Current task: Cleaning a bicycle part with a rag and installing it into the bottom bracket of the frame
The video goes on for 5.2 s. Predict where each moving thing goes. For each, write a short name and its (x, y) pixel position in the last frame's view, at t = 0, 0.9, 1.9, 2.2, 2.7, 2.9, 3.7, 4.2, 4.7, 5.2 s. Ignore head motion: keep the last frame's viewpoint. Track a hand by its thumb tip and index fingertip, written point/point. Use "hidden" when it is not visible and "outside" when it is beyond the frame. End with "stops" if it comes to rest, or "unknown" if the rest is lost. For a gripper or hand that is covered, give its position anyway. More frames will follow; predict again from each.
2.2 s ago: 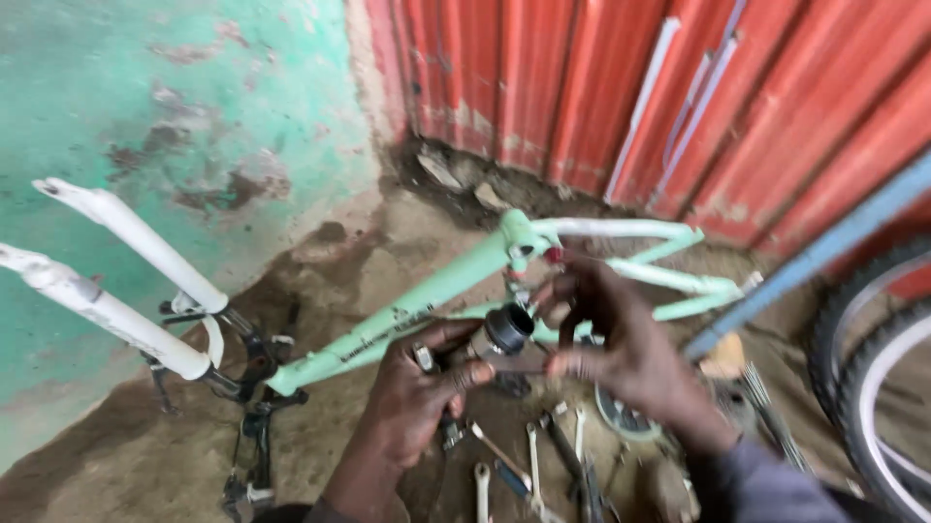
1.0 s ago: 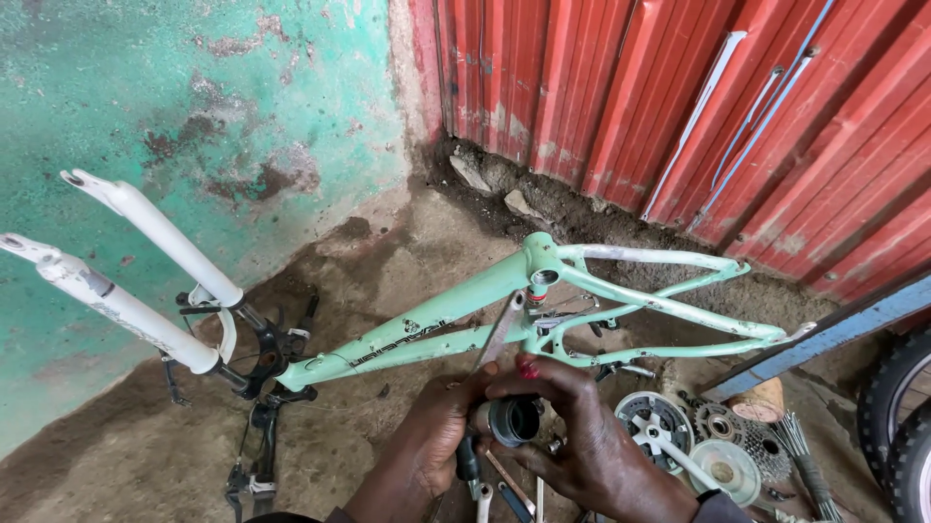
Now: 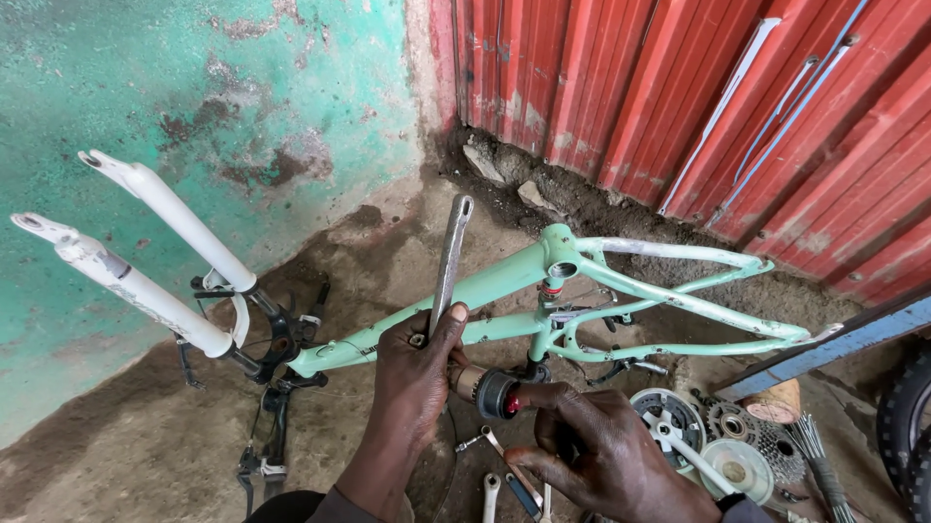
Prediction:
bottom bracket shell with black cup and silver crank arm: (471, 384) (458, 367) (468, 409) (464, 306) (439, 305) (427, 317) (477, 359) (483, 365) (480, 363) (470, 364)
bottom bracket spindle with black sleeve: hidden hidden hidden (469, 369) (472, 390) (473, 399) (477, 430) (473, 434) hidden hidden
left hand: (461, 312)/(461, 345) (435, 302)/(442, 330) (448, 313)/(508, 377) (411, 311)/(486, 307) (400, 296)/(431, 305) (392, 305)/(409, 307) (457, 317)/(477, 348) (460, 319)/(476, 359) (454, 314)/(471, 350) (452, 318)/(465, 356)
right hand: (510, 465)/(510, 404) (567, 435)/(552, 360) (572, 373)/(587, 278) (528, 388)/(580, 301) (521, 401)/(543, 318) (614, 365)/(543, 322) (552, 420)/(531, 361) (528, 426)/(530, 375) (528, 418)/(533, 376) (559, 438)/(566, 356)

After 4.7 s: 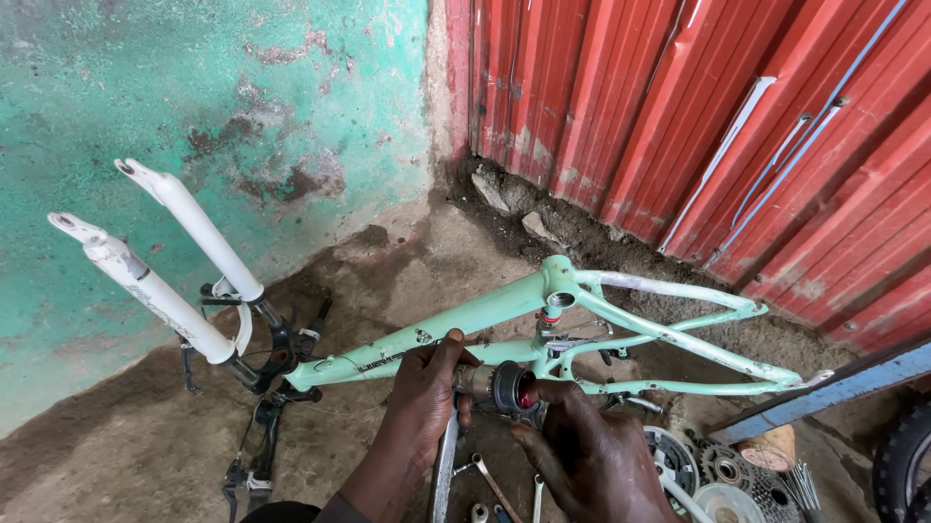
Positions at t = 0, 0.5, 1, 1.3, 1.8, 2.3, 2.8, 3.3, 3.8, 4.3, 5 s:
bottom bracket shell with black cup and silver crank arm: (480, 382) (470, 382) (479, 395) (483, 397) (471, 387) (438, 374) (439, 379) (450, 381) (440, 376) (444, 380) (452, 368)
bottom bracket spindle with black sleeve: hidden hidden hidden hidden hidden hidden hidden hidden (489, 394) (506, 410) hidden
left hand: (458, 333)/(472, 369) (456, 337)/(466, 375) (467, 347)/(473, 386) (468, 347)/(475, 385) (450, 330)/(467, 370) (399, 315)/(439, 354) (405, 317)/(438, 360) (422, 315)/(448, 364) (420, 309)/(446, 359) (429, 318)/(462, 372) (405, 315)/(452, 359)
right hand: (523, 438)/(530, 398) (552, 459)/(563, 380) (529, 465)/(527, 406) (528, 454)/(525, 403) (498, 478)/(514, 416) (538, 491)/(513, 417) outside/(467, 416) (481, 505)/(466, 415) (507, 451)/(521, 393) (510, 418)/(540, 356) (512, 482)/(487, 395)

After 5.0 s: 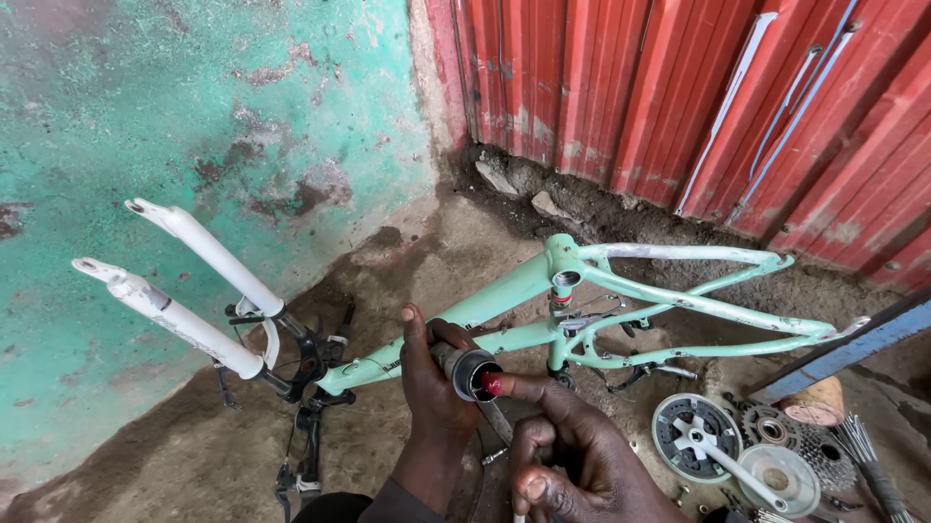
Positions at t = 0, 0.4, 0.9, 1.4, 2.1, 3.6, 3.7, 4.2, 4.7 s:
bottom bracket shell with black cup and silver crank arm: (457, 365) (463, 367) (464, 374) (438, 384) (406, 378) (540, 421) (536, 417) (530, 421) (512, 395)
bottom bracket spindle with black sleeve: hidden hidden hidden (513, 396) (561, 361) (560, 347) (565, 344) (592, 336) (517, 347)
left hand: (403, 318)/(456, 356) (413, 317)/(465, 362) (411, 316)/(461, 363) (412, 318)/(453, 373) (371, 315)/(419, 364) (525, 344)/(551, 373) (520, 340)/(551, 376) (512, 343)/(560, 376) (478, 332)/(517, 346)
right hand: (516, 474)/(489, 389) (517, 473)/(486, 393) (540, 458)/(531, 388) (539, 408)/(543, 335) (575, 377)/(562, 316) (563, 380)/(623, 295) (567, 375)/(631, 291) (582, 365)/(663, 277) (549, 382)/(598, 298)

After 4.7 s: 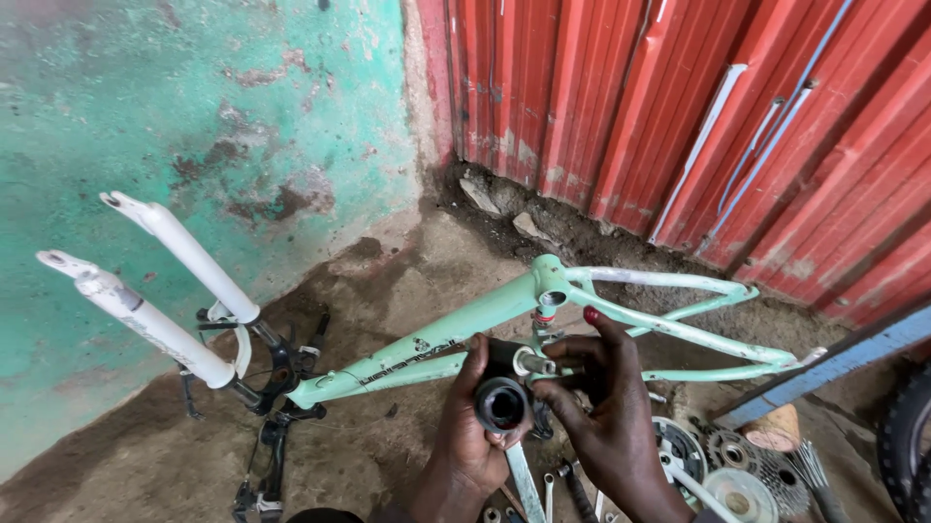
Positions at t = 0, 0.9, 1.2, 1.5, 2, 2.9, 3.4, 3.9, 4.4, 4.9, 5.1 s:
bottom bracket shell with black cup and silver crank arm: (500, 405) (489, 395) (524, 427) (518, 431) (511, 467) (517, 459) (515, 458) (514, 459) (512, 457) (487, 377) (492, 368)
bottom bracket spindle with black sleeve: (508, 359) (489, 350) (527, 382) (553, 366) (535, 370) (535, 372) (530, 375) (531, 377) (529, 375) (486, 310) (485, 303)
left hand: (470, 342)/(507, 357) (459, 341)/(492, 345) (526, 384)/(532, 367) (523, 386)/(522, 368) (536, 395)/(534, 376) (539, 400)/(534, 370) (540, 400)/(534, 369) (538, 397)/(532, 374) (533, 389)/(523, 376) (485, 304)/(495, 320) (483, 296)/(497, 313)
right hand: (537, 394)/(587, 314) (583, 365)/(570, 327) (554, 401)/(546, 341) (575, 390)/(574, 316) (562, 395)/(569, 322) (592, 412)/(536, 359) (592, 426)/(534, 370) (594, 421)/(529, 361) (589, 378)/(563, 325) (564, 313)/(597, 280) (551, 329)/(566, 304)

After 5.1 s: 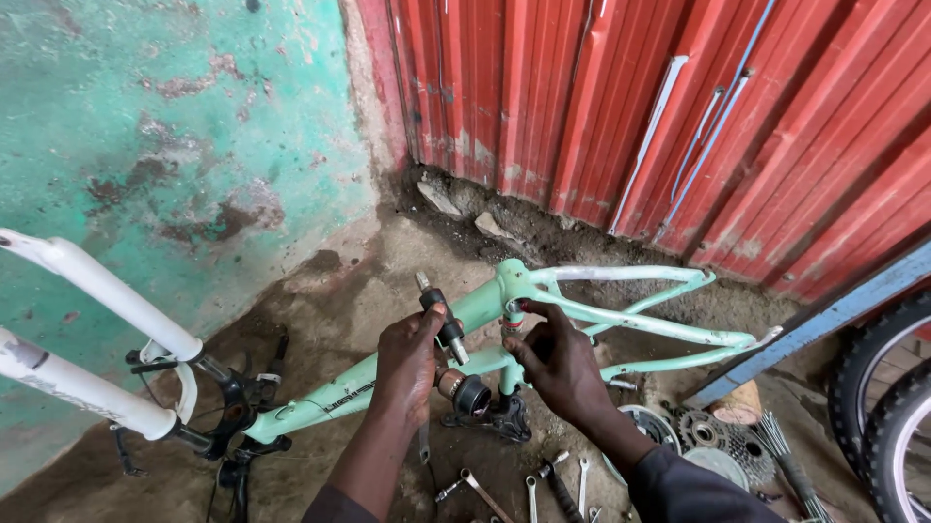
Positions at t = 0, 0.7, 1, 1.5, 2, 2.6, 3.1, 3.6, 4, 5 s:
bottom bracket shell with black cup and silver crank arm: (452, 385) (463, 393) (466, 398) (467, 401) (471, 401) (466, 396) (461, 396) (434, 384) (451, 383) (461, 405)
bottom bracket spindle with black sleeve: (441, 317) (449, 320) (451, 322) (455, 324) (457, 324) (453, 322) (445, 319) (421, 314) (436, 310) (449, 324)
left hand: (438, 311)/(454, 326) (450, 314)/(461, 336) (454, 316)/(464, 336) (458, 317)/(467, 340) (458, 317)/(468, 338) (454, 314)/(464, 339) (451, 317)/(457, 338) (424, 315)/(430, 334) (445, 312)/(445, 324) (455, 323)/(451, 344)
right hand: (510, 340)/(525, 310) (491, 338)/(508, 306) (484, 332)/(506, 308) (479, 322)/(500, 319) (510, 293)/(506, 298) (519, 292)/(514, 291) (531, 277)/(517, 281) (552, 280)/(539, 274) (519, 315)/(520, 294) (527, 327)/(531, 296)

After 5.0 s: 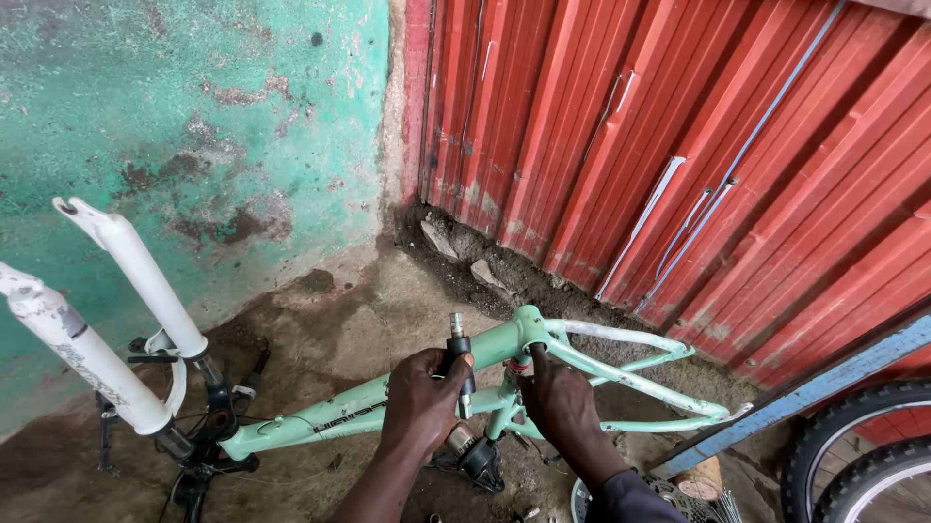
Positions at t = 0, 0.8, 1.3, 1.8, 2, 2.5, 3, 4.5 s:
bottom bracket shell with black cup and silver crank arm: (463, 442) (463, 442) (462, 443) (457, 461) (468, 481) (485, 510) (479, 506) outside
bottom bracket spindle with black sleeve: (461, 363) (461, 364) (463, 366) (471, 376) (491, 391) (511, 412) (503, 418) (534, 437)
left hand: (467, 363)/(459, 382) (469, 363)/(462, 388) (470, 365)/(463, 386) (481, 391)/(475, 376) (498, 408)/(470, 386) (515, 436)/(522, 420) (507, 428)/(503, 422) (533, 462)/(536, 445)
right hand: (524, 376)/(532, 347) (517, 366)/(530, 359) (503, 370)/(518, 364) (521, 416)/(537, 363) (529, 436)/(538, 378) (577, 439)/(542, 383) (528, 439)/(549, 378) (547, 453)/(542, 418)

